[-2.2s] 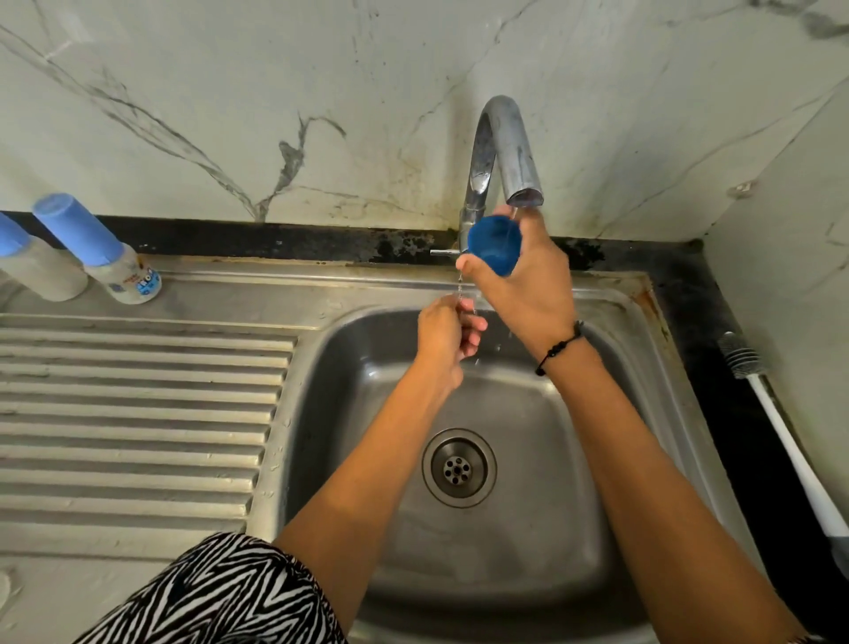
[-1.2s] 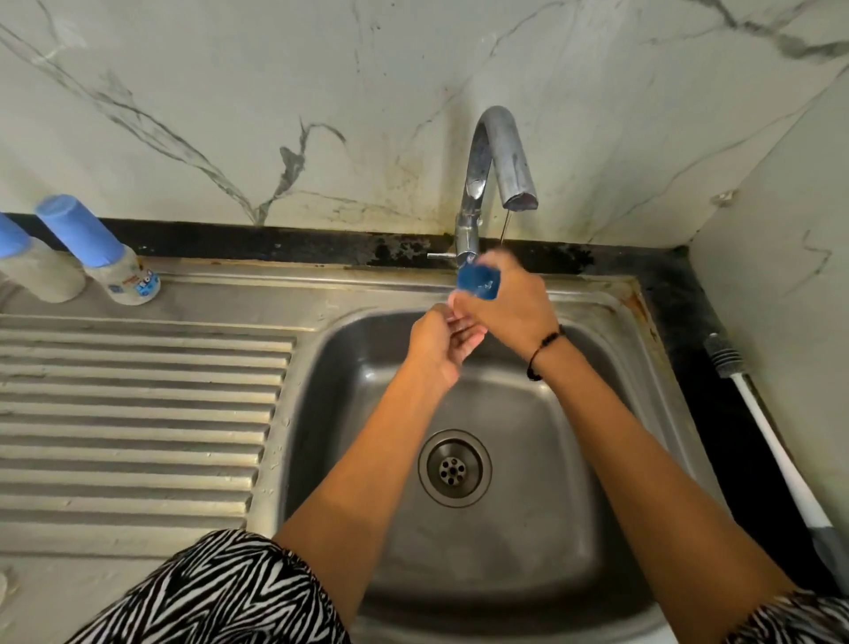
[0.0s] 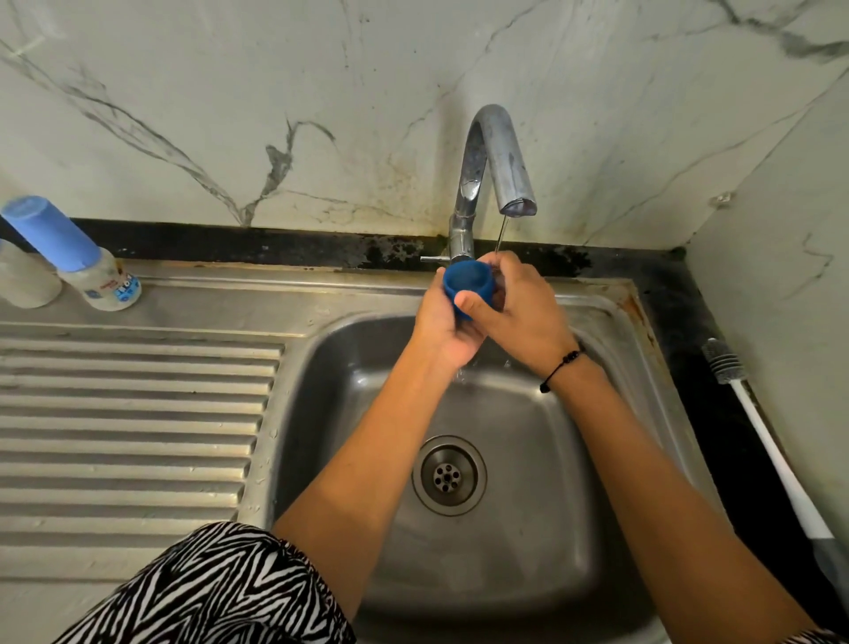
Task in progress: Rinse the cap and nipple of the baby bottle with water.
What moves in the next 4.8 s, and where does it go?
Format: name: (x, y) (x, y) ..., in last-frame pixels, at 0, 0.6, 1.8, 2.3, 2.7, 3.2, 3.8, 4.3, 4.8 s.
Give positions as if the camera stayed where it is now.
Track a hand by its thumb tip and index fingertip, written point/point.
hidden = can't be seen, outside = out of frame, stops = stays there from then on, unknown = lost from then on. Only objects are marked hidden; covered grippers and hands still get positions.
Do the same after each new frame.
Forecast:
dark blue dome cap: (468, 281) (498, 255) (388, 393) (99, 609) (36, 621) stops
chrome tap handle: (436, 259) (436, 259) (436, 259) (436, 259) (436, 259) (436, 259) (436, 259) (436, 259) (465, 246)
left hand: (456, 269)/(485, 272) (448, 275)/(483, 278) (342, 410)/(365, 384) outside outside (80, 538)/(122, 501) (413, 390)/(433, 375) (465, 323)/(478, 320) (462, 342)/(486, 335)
right hand: (450, 294)/(474, 263) (465, 255)/(494, 219) (364, 437)/(381, 367) outside/(70, 585) outside/(9, 581) (163, 550)/(174, 491) (465, 389)/(466, 363) (451, 279)/(430, 246) (459, 268)/(454, 241)

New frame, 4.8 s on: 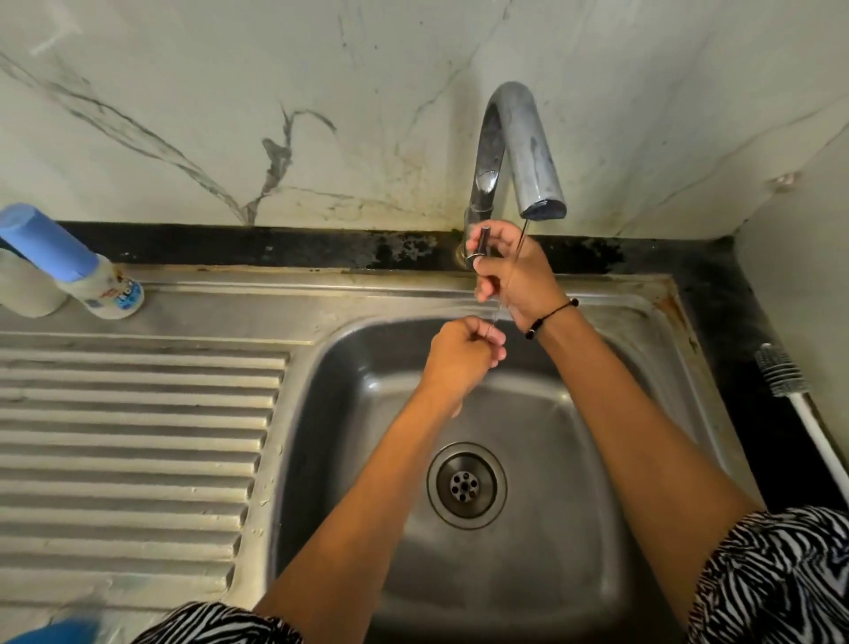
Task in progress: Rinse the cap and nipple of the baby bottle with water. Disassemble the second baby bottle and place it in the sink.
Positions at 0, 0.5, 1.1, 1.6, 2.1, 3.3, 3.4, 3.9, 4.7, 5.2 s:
clear printed baby bottle body: (109, 292) (109, 292) (109, 292) (112, 286) (120, 303) (513, 617) (525, 616) (429, 540) (475, 485) (480, 496)
tall light blue bottle cap: (40, 238) (40, 238) (40, 238) (28, 231) (60, 231) (630, 569) (615, 499) (509, 459) (472, 541) (472, 541)
light blue screw ring: (76, 266) (76, 266) (76, 266) hidden hidden (531, 509) (544, 511) (457, 466) (489, 427) (484, 408)
clear bottle nipple: hidden hidden hidden hidden hidden (576, 579) (588, 562) (473, 469) (502, 429) (514, 423)
left hand: (478, 350)/(505, 344) (455, 411)/(457, 390) (179, 378)/(196, 359) outside (17, 314)/(4, 242) outside/(600, 605) outside/(602, 595) (491, 515)/(466, 499) (506, 506)/(468, 443) (509, 499)/(464, 429)
right hand: (475, 268)/(469, 239) (461, 398)/(439, 391) (214, 380)/(213, 353) (17, 259)/(67, 216) (8, 271)/(55, 239) (648, 574)/(568, 482) (638, 467)/(568, 454) (483, 460)/(492, 452) (462, 435)/(468, 448) (488, 446)/(484, 432)

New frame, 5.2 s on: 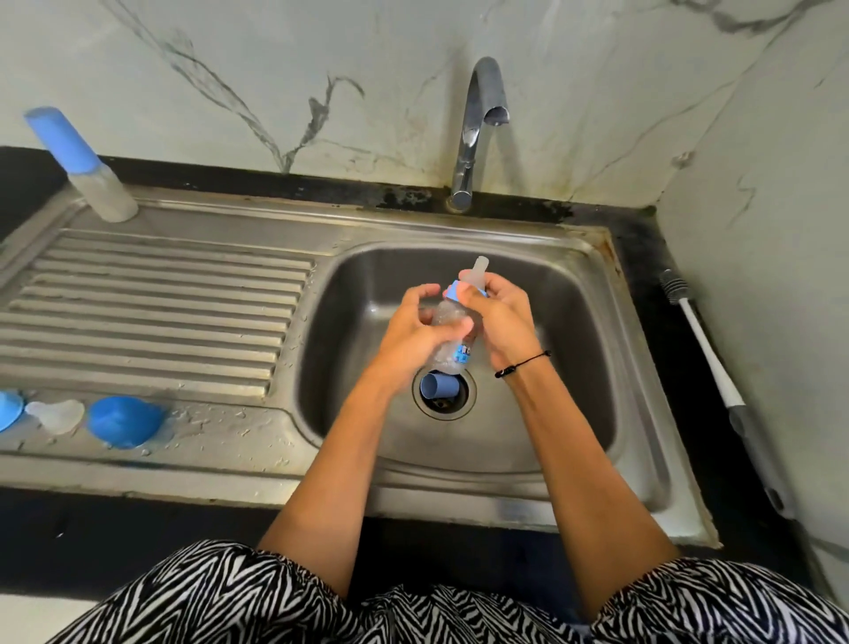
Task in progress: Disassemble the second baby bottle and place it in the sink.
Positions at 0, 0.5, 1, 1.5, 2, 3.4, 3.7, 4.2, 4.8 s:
clear printed baby bottle body: (452, 340) (474, 320) (462, 314) (446, 374) (441, 412) (426, 417) stops
light blue screw ring: (459, 291) (493, 277) (494, 281) (487, 333) (478, 352) (428, 304) (430, 303) (432, 315) (422, 313)
clear bottle nipple: (476, 272) (518, 262) (520, 267) (521, 324) (514, 349) hidden (463, 288) (465, 301) (453, 307)
left hand: (471, 322)/(444, 290) (467, 303)/(457, 297) (436, 289)/(462, 335) (449, 369)/(432, 360) (445, 400)/(423, 380) (439, 285)/(442, 300) (440, 286)/(440, 300) (439, 291)/(440, 305) (430, 291)/(434, 307)
right hand: (459, 288)/(456, 279) (498, 269)/(490, 273) (501, 270)/(489, 272) (488, 315)/(488, 322) (472, 355)/(486, 359) (454, 290)/(444, 293) (456, 297)/(442, 294) (455, 312)/(439, 312) (448, 306)/(437, 304)

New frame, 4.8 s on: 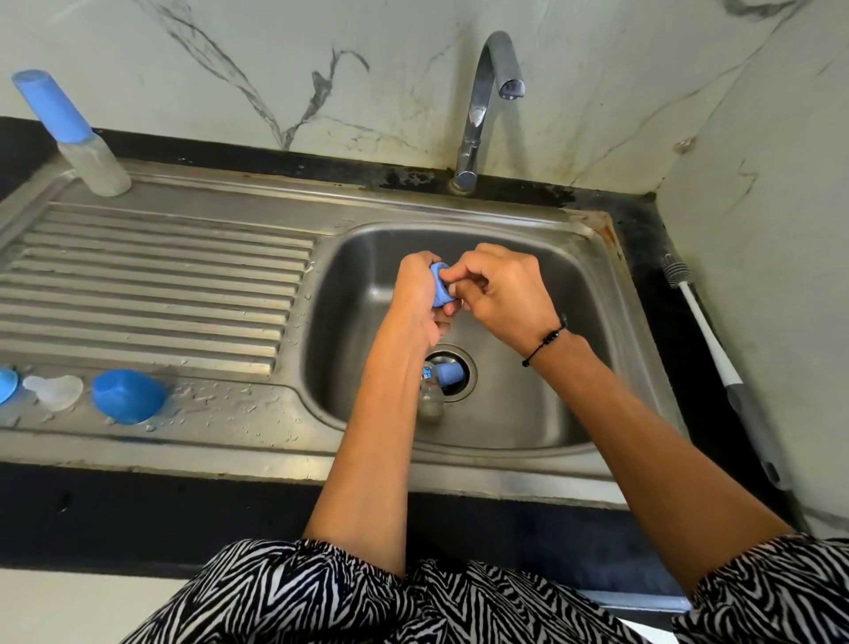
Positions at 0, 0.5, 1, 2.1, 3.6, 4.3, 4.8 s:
light blue screw ring: (440, 284) (437, 280) (442, 284) (489, 355) (501, 399) stops
white and grey bottle brush: (727, 372) (727, 372) (727, 372) (727, 372) (727, 372) (721, 340) (659, 345)
left hand: (440, 267)/(447, 282) (439, 270)/(440, 279) (444, 264)/(448, 283) (460, 370)/(447, 354) (515, 347)/(534, 348) (693, 363)/(716, 368) (625, 331)/(648, 332)
right hand: (460, 281)/(448, 279) (445, 269)/(441, 265) (466, 283)/(457, 263) (484, 368)/(478, 350) (551, 336)/(541, 336) (729, 361)/(725, 355) (642, 329)/(659, 338)

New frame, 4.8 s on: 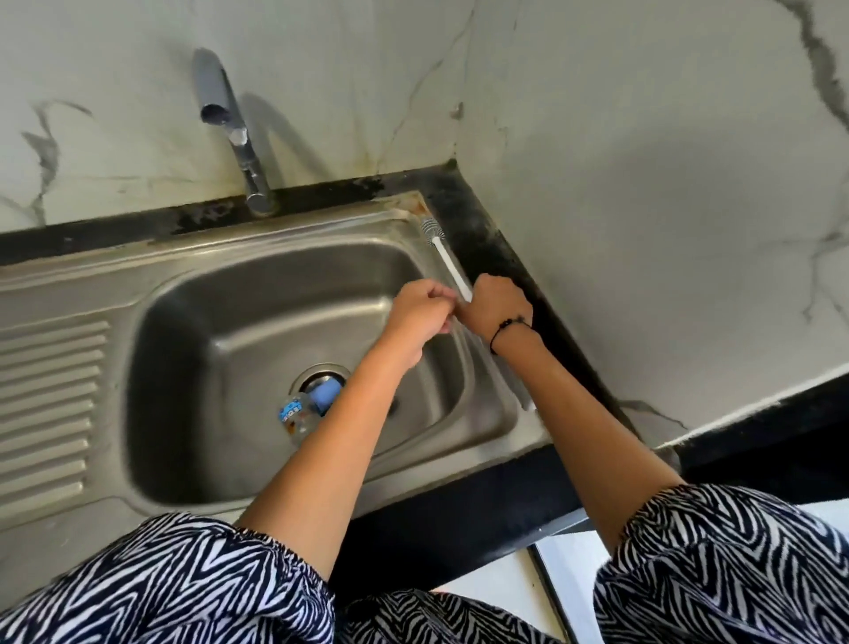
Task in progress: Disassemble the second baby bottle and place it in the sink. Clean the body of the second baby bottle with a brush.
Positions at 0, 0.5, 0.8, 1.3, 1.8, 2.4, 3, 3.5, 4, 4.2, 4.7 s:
clear printed baby bottle body: (300, 420) (300, 420) (293, 429) (235, 362) (162, 309) (79, 324) (115, 317) (106, 326) (52, 336) (85, 326) (68, 334)
white and grey bottle brush: (475, 305) (353, 368) (351, 378) (328, 355) (324, 357) (272, 380) (267, 339) (278, 343) (254, 358) (263, 347) (249, 358)
left hand: (440, 305)/(455, 301) (286, 388)/(284, 385) (313, 398)/(268, 410) (220, 346)/(228, 352) (169, 294)/(169, 295) (66, 309)/(131, 284) (117, 306)/(159, 297) (114, 306)/(148, 298) (71, 300)/(115, 286) (115, 295)/(144, 300) (73, 318)/(116, 312)
right hand: (456, 297)/(476, 298) (340, 371)/(348, 355) (340, 379)/(344, 370) (312, 347)/(335, 366) (315, 351)/(347, 376) (240, 363)/(284, 391) (221, 332)/(262, 354) (236, 338)/(282, 358) (221, 349)/(271, 372) (220, 342)/(264, 360) (195, 356)/(239, 352)

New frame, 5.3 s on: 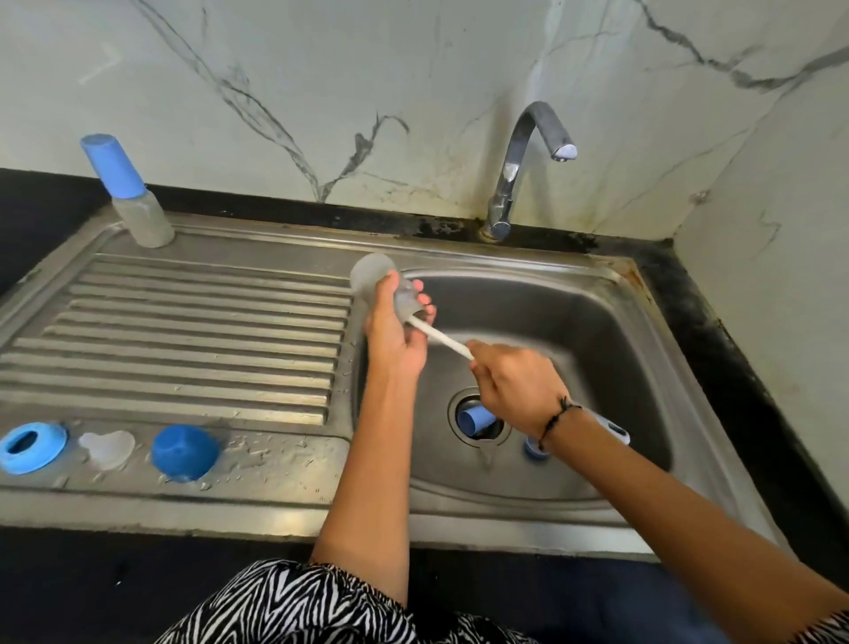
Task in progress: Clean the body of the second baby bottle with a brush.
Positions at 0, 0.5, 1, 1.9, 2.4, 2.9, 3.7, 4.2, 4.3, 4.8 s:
clear printed baby bottle body: (383, 284) (372, 280) (375, 284) (370, 303) (371, 299) (391, 288) (378, 298) (361, 293) (356, 298) (354, 298)
white and grey bottle brush: (491, 364) (474, 358) (472, 365) (466, 369) (468, 375) (472, 361) (482, 358) (465, 366) (476, 368) (479, 361)
left hand: (400, 271)/(410, 279) (404, 282)/(384, 274) (376, 284)/(356, 281) (384, 285)/(386, 285) (371, 277)/(353, 266) (384, 281)/(366, 271) (378, 277)/(391, 288) (369, 272)/(372, 274) (366, 277)/(363, 282) (373, 277)/(337, 283)
right hand: (470, 356)/(466, 347) (460, 344)/(460, 360) (451, 349)/(451, 345) (446, 349)/(460, 380) (449, 354)/(474, 383) (450, 337)/(463, 355) (451, 350)/(469, 356) (441, 350)/(463, 376) (448, 349)/(466, 363) (479, 384)/(471, 365)

